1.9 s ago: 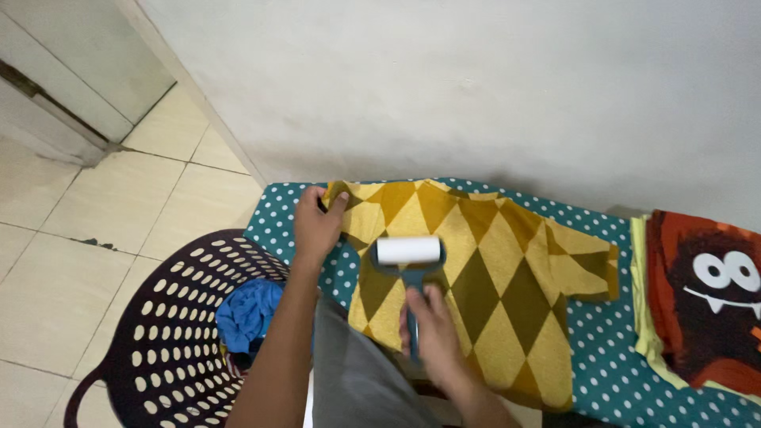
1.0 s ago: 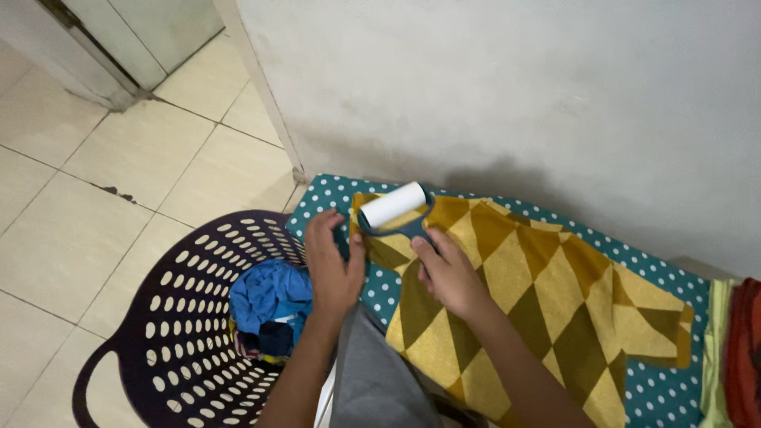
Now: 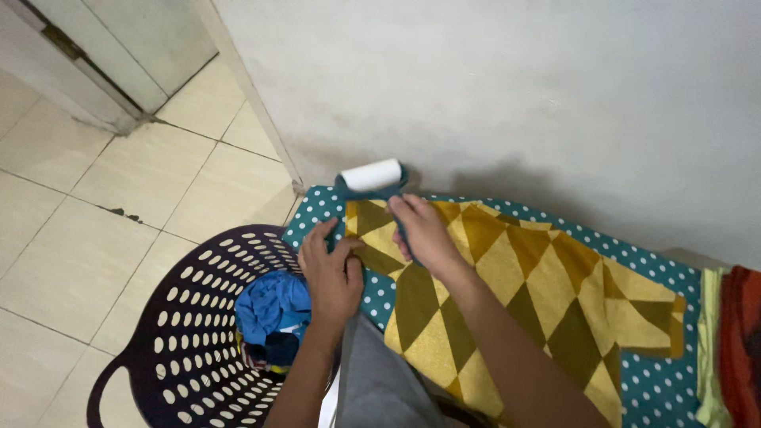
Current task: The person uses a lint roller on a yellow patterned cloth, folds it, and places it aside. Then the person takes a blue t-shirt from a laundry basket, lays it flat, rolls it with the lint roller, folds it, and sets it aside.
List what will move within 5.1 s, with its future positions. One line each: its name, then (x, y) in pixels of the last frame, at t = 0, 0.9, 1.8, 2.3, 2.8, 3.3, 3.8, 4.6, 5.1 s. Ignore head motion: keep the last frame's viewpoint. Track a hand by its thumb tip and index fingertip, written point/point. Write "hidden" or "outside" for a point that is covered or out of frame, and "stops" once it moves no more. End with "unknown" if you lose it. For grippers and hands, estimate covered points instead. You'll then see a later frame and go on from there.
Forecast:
yellow diamond-patterned shirt: (517, 297) (505, 309) (530, 328) stops
lint roller with blue handle: (380, 194) (552, 380) (453, 322) (656, 363) (489, 266) (604, 298) (651, 298) (699, 317) (588, 273)
left hand: (351, 256)/(358, 241) (364, 319)/(368, 330) (410, 299)/(414, 280) (401, 292)/(410, 273) (407, 252)/(402, 221) (394, 250)/(385, 214) (430, 240)/(417, 207) (435, 236)/(434, 201) (558, 319)/(532, 270)
right hand: (391, 199)/(385, 210) (590, 407)/(580, 375) (483, 335)/(478, 324) (703, 387)/(695, 384) (519, 277)/(512, 269) (640, 314)/(630, 303) (698, 317)/(692, 299) (731, 335)/(728, 336) (578, 285)/(588, 280)

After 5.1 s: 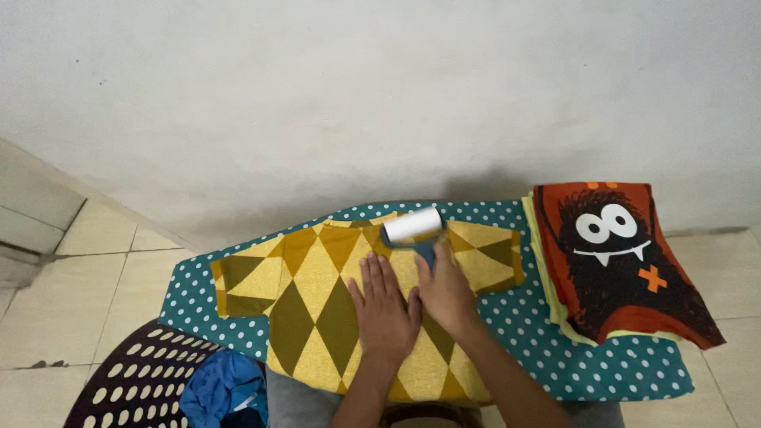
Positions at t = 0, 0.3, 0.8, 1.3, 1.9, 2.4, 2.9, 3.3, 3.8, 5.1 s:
yellow diamond-patterned shirt: (363, 304) (363, 304) (363, 304) (376, 315) (388, 299) (393, 290) (391, 285) (391, 285) (391, 285) (385, 290)
lint roller with blue handle: (420, 241) (470, 217) (491, 210) (456, 257) (463, 197) (467, 200) (455, 269) (470, 344) (518, 361) (476, 410)
left hand: (414, 289)/(379, 259) (420, 291)/(384, 259) (419, 301)/(387, 263) (282, 297)/(256, 284) (299, 216)/(274, 206) (325, 234)/(307, 211) (420, 314)/(399, 280) (414, 320)/(396, 287) (422, 381)/(408, 355) (308, 351)/(292, 340)
right hand: (414, 255)/(426, 246) (475, 235)/(478, 239) (492, 220)/(506, 219) (456, 288)/(473, 291) (462, 226)/(478, 225) (456, 222)/(469, 231) (452, 284)/(451, 294) (468, 374)/(467, 381) (533, 398)/(527, 391) outside

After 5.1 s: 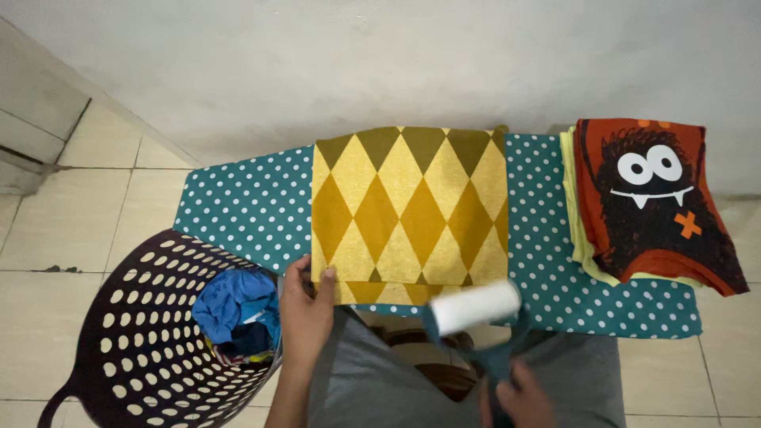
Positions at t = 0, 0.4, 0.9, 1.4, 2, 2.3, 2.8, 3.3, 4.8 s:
lint roller with blue handle: (485, 339) (415, 140) (408, 272) (431, 333) (366, 186) (373, 283) (390, 266) (335, 204) (579, 308)
left hand: (329, 269)/(312, 259) (324, 265)/(308, 251) (320, 267)/(312, 249) (321, 268)/(312, 252) (323, 278)/(310, 259) (325, 288)/(312, 267) (326, 287)/(313, 276) (308, 280)/(315, 272) (319, 282)/(317, 280)
right hand: (501, 379)/(498, 356) (417, 145)/(408, 157) (413, 299)/(399, 307) (440, 366)/(427, 372) (366, 195)/(359, 209) (378, 305)/(368, 316) (410, 304)/(399, 314) (335, 215)/(332, 228) (618, 298)/(617, 298)

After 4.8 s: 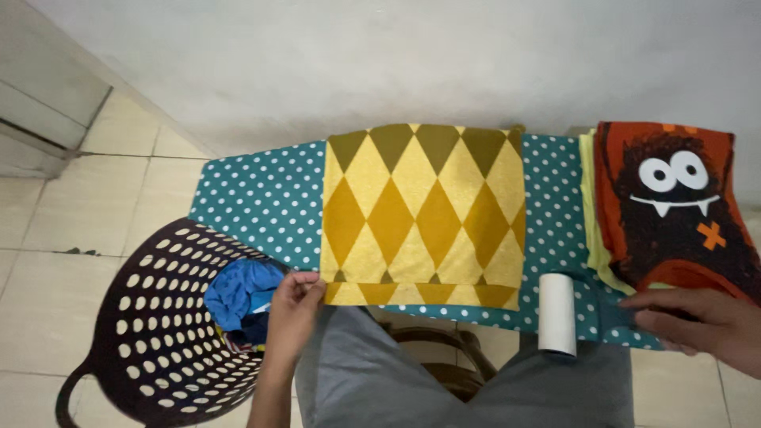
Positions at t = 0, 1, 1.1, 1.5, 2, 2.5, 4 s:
lint roller with blue handle: (585, 314) (548, 247) (577, 248) (392, 204) (503, 213) (561, 190) (395, 131)
left hand: (321, 276)/(319, 273) (312, 260)/(307, 269) (315, 257)/(310, 268) (318, 217)/(308, 226) (309, 218)/(303, 228) (320, 204)/(308, 214) (327, 150)/(315, 158)
right hand: (626, 306)/(625, 305) (583, 243)/(587, 246) (604, 240)/(608, 245) (425, 205)/(417, 202) (525, 208)/(524, 214) (604, 173)/(601, 182) (417, 122)/(417, 130)

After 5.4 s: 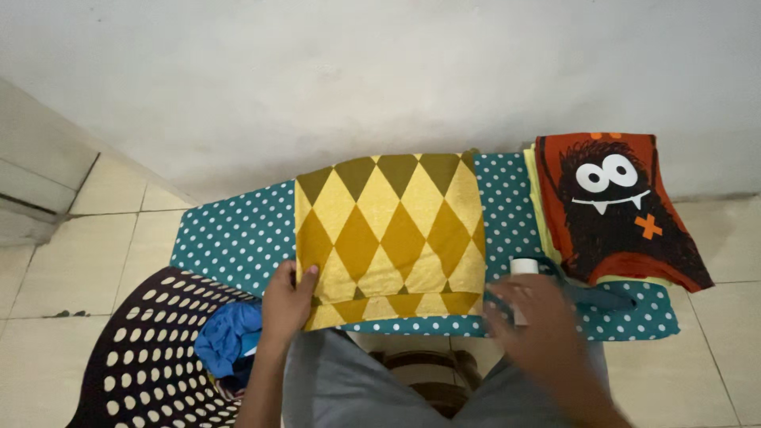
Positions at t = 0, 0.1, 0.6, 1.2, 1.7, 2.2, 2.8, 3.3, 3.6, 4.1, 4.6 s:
lint roller with blue handle: (559, 290) (559, 290) (559, 290) (480, 260) (430, 164) (398, 220) (372, 191) (337, 163) (417, 239) (581, 298) (560, 298)
left hand: (312, 269)/(305, 278) (311, 267)/(307, 274) (294, 328)/(278, 331) (396, 238)/(366, 209) (431, 268)/(373, 221) (360, 239)/(311, 214) (323, 246)/(274, 226) (325, 250)/(278, 230) (316, 265)/(279, 240) (313, 304)/(286, 302) (337, 311)/(349, 299)
right hand: (483, 314)/(495, 289) (431, 320)/(431, 285) (514, 337)/(510, 315) (488, 290)/(509, 275) (421, 184)/(446, 169) (394, 244)/(407, 242) (360, 215)/(372, 217) (330, 181)/(342, 181) (441, 266)/(439, 243) (609, 306)/(611, 282) (402, 377)/(429, 307)

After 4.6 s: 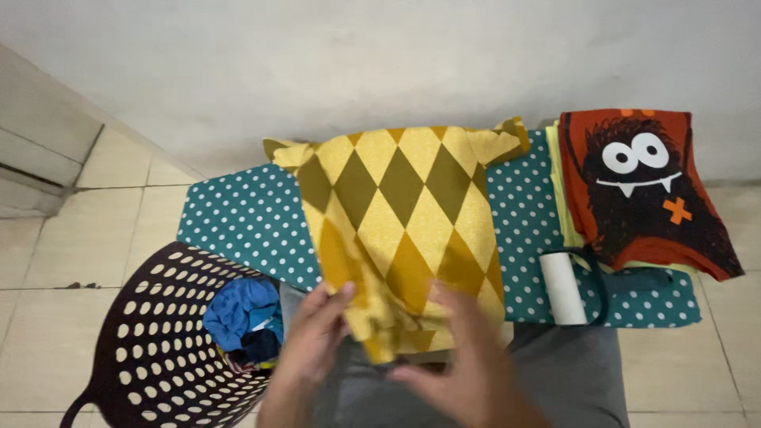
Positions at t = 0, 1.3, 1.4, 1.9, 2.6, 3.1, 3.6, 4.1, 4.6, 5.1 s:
yellow diamond-patterned shirt: (398, 226) (346, 174) (355, 202) (366, 207) (374, 198) (379, 195) (383, 200) (361, 199) (386, 234) (392, 230)
left hand: (343, 293)/(355, 280) (225, 268)/(228, 235) (248, 315)/(259, 286) (226, 301)/(236, 274) (248, 245)/(237, 230) (235, 261)/(238, 257) (241, 254)/(241, 253) (313, 261)/(308, 257) (340, 265)/(321, 229) (318, 222)/(292, 194)
right hand: (409, 363)/(440, 293) (511, 200)/(499, 188) (503, 236)/(491, 226) (521, 247)/(518, 242) (507, 219)/(513, 200) (338, 203)/(349, 196) (347, 196)/(352, 177) (467, 250)/(453, 236) (492, 260)/(492, 253) (498, 210)/(505, 197)

